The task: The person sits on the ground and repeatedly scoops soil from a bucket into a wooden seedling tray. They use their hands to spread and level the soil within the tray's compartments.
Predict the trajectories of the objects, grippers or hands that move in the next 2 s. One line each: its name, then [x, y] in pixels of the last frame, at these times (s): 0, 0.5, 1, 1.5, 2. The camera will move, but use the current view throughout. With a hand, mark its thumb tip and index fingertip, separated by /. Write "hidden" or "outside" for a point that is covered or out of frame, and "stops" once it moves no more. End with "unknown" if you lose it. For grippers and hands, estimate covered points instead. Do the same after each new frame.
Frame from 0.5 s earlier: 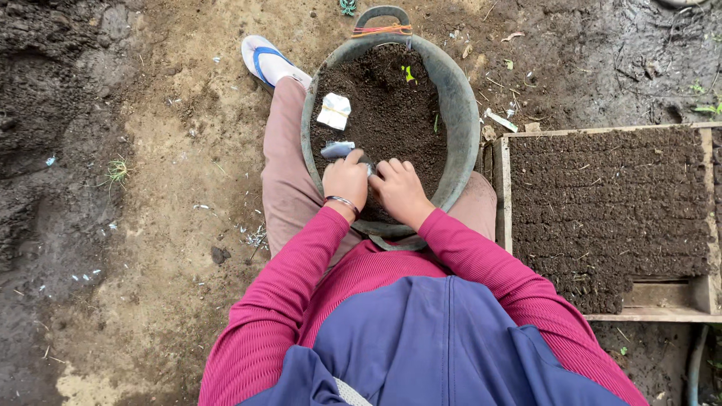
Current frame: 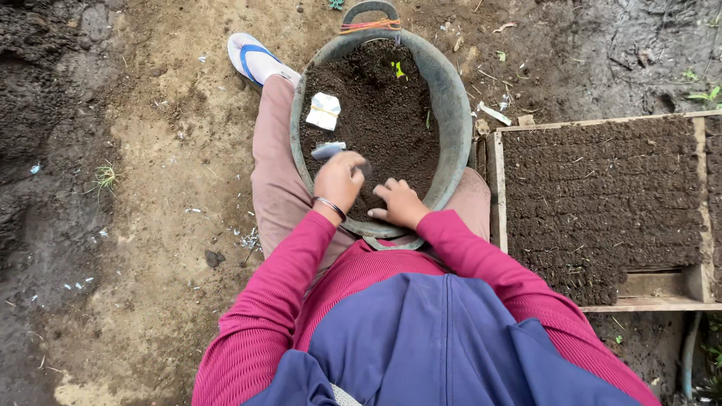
small soil-filled plastic seedling bag: [363, 169] [384, 181] [381, 181] [411, 181] [672, 277]
left hand: [357, 169]/[366, 162] [385, 188]/[378, 184] [384, 193]/[382, 183] [368, 146]/[368, 144] [387, 158]/[383, 163]
right hand: [372, 215]/[377, 196] [396, 140]/[394, 149] [378, 167]/[370, 164] [410, 192]/[408, 170] [669, 285]/[675, 280]

